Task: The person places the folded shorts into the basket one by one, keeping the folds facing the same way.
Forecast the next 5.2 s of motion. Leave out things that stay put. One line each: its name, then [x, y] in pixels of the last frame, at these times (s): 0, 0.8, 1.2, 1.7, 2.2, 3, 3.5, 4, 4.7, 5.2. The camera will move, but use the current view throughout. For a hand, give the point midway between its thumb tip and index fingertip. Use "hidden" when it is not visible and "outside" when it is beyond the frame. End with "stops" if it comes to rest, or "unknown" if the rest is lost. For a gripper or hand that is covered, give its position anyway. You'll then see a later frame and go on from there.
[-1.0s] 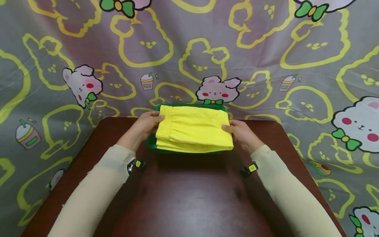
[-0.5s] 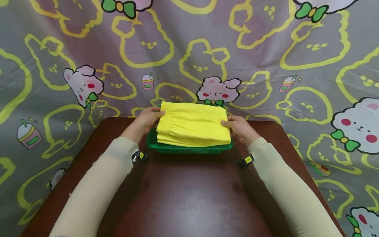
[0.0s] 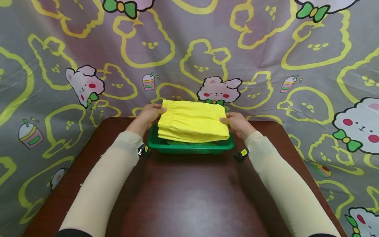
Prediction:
left hand: [164, 107] [165, 108] [165, 111] [164, 115] [163, 117] [164, 118] [162, 118] [162, 118] [161, 117] [163, 120]

